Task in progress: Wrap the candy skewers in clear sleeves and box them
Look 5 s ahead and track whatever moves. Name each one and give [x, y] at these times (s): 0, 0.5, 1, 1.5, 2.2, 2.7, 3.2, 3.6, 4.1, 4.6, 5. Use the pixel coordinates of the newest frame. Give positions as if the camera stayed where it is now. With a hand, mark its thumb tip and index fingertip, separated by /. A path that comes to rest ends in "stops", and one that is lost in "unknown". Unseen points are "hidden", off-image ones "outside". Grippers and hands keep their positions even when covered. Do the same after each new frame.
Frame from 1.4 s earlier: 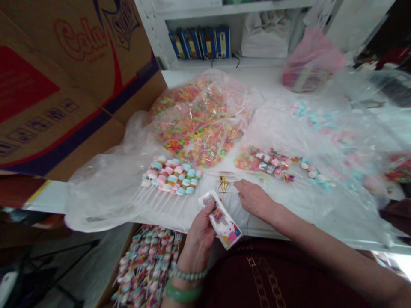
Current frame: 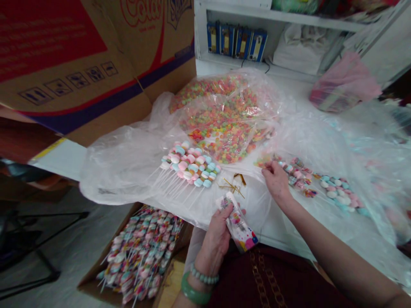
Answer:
stack of printed clear sleeves: [239, 224] [243, 224] [243, 225] [245, 215] [249, 188] [272, 198] [264, 198] [254, 191] stops
single printed clear sleeve: hidden hidden hidden hidden hidden hidden hidden [237, 218] [204, 221] [209, 213] [213, 207]
pastel marshmallow skewer: [211, 178] [211, 178] [211, 178] [211, 178] [211, 178] [211, 178] [211, 178] [211, 178] [211, 178] [216, 184] [213, 188]
bunch of gold twist ties: [234, 184] [229, 183] [223, 186] [226, 182] stops
left hand: [233, 204]/[236, 205] [236, 205]/[238, 202] [235, 204]/[236, 201] [223, 196]/[229, 195] [230, 173]/[231, 173] [264, 186]/[257, 179] [240, 211]/[238, 207] [243, 210]/[245, 209] [207, 209]/[207, 212] unknown
right hand: [263, 170]/[263, 168] [238, 184]/[233, 175] [240, 189]/[232, 183] [267, 204]/[254, 195] [269, 205]/[256, 197] [256, 196]/[257, 198] [268, 190]/[265, 192] [237, 206]/[240, 213] [214, 204]/[217, 210] [208, 198]/[210, 200] [224, 200]/[218, 202]

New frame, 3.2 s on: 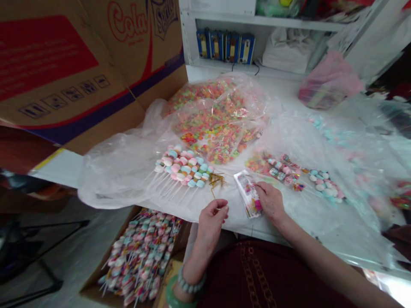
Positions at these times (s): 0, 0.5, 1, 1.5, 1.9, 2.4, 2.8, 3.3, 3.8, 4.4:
stack of printed clear sleeves: [249, 193] [233, 187] stops
single printed clear sleeve: hidden [227, 214] [196, 219] [200, 211] [203, 205] [209, 199] [196, 193] [195, 195] [195, 193] [195, 196]
pastel marshmallow skewer: [204, 178] [204, 178] [204, 178] [208, 184] [204, 188] [219, 177] [221, 190] [221, 190] stops
left hand: [229, 207]/[228, 204] [231, 207]/[234, 206] [198, 208]/[199, 211] unknown
right hand: [257, 187]/[255, 189] [226, 203]/[230, 210] [205, 202]/[208, 208] [201, 198]/[202, 199] [213, 198]/[208, 200] [230, 189]/[227, 195] [239, 200]/[232, 202] stops

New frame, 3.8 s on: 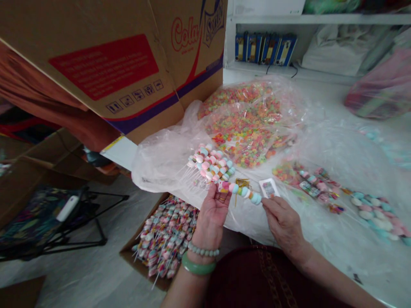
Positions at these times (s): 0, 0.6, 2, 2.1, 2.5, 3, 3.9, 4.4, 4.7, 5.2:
single printed clear sleeve: [222, 191] [222, 194] [230, 197] [231, 196] [230, 196] [229, 194] [229, 194] [232, 194] [230, 192] [228, 195]
pastel marshmallow skewer: [245, 192] [245, 195] [244, 200] [242, 200] [238, 205] [240, 199] [238, 200] [238, 200] [241, 197] [237, 199]
left hand: [215, 184]/[217, 183] [214, 185]/[214, 184] [229, 188]/[230, 190] [231, 189]/[230, 189] [229, 188]/[231, 188] [229, 189]/[230, 191] [227, 187]/[228, 188] [229, 187]/[230, 188] [229, 188]/[230, 189] [229, 190]/[229, 191]
right hand: [268, 207]/[258, 205] [268, 208]/[259, 206] [259, 212]/[255, 215] [257, 214]/[253, 218] [251, 224]/[252, 223] [255, 212]/[251, 215] [253, 214]/[251, 221] [250, 214]/[250, 222] [255, 211]/[254, 217] [253, 212]/[251, 218]

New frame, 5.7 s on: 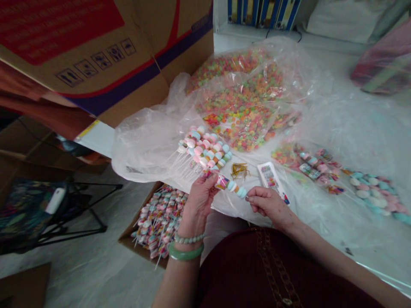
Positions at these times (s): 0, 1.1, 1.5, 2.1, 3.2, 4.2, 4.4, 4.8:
single printed clear sleeve: [219, 181] [224, 180] [226, 180] [225, 183] [228, 182] [223, 178] [226, 180] [226, 180]
left hand: [219, 175]/[218, 172] [222, 176]/[223, 174] [224, 176]/[225, 174] [223, 176]/[225, 176] [231, 179]/[233, 179] [225, 177]/[224, 174] [228, 178]/[227, 177] [225, 175]/[228, 178]
right hand: [247, 198]/[248, 203] [249, 199]/[249, 203] [249, 202]/[250, 206] [249, 208]/[252, 207] [245, 204]/[249, 205] [245, 200]/[247, 203] [245, 202]/[247, 204] [245, 197]/[247, 200]

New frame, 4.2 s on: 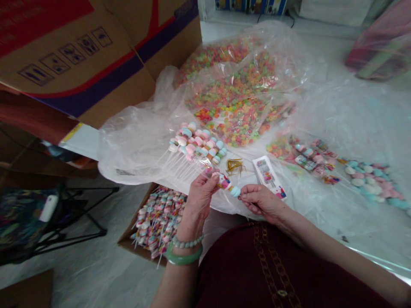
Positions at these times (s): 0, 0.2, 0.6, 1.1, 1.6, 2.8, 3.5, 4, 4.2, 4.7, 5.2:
single printed clear sleeve: [217, 176] [220, 177] [220, 178] [223, 178] [224, 178] [215, 181] [216, 184] [219, 180] [217, 179] [221, 177] [223, 176]
pastel marshmallow skewer: [226, 184] [226, 184] [226, 181] [227, 181] [227, 181] [220, 183] [220, 185] [222, 182] [220, 181] [221, 177] [222, 175]
left hand: [219, 175]/[218, 172] [221, 176]/[221, 174] [219, 173]/[222, 176] [227, 175]/[225, 172] [233, 178]/[235, 178] [206, 170]/[206, 169] [209, 171]/[213, 173] [216, 172]/[220, 171] [215, 174]/[216, 171] [222, 172]/[222, 171] [224, 172]/[224, 172]

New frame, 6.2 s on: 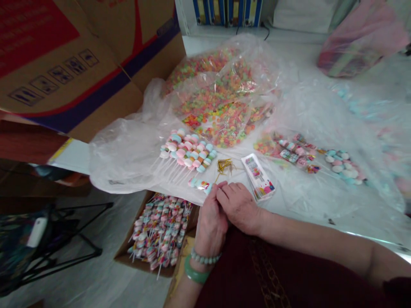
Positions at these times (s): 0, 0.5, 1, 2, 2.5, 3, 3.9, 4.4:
single printed clear sleeve: [203, 187] [205, 183] [203, 183] [220, 169] [227, 170] [247, 224] [245, 183] [281, 152]
pastel marshmallow skewer: [203, 187] [205, 183] [203, 183] [220, 169] [227, 170] [247, 224] [244, 184] [281, 152]
single gold twist tie: hidden hidden hidden [222, 180] [219, 180] [230, 179] [252, 176] [297, 159]
right hand: [222, 198]/[218, 198] [220, 197]/[219, 187] [222, 176]/[219, 180] [226, 182]/[225, 186] [226, 183]/[228, 183] [239, 210]/[239, 211] [250, 181]/[251, 188] [299, 163]/[295, 164]

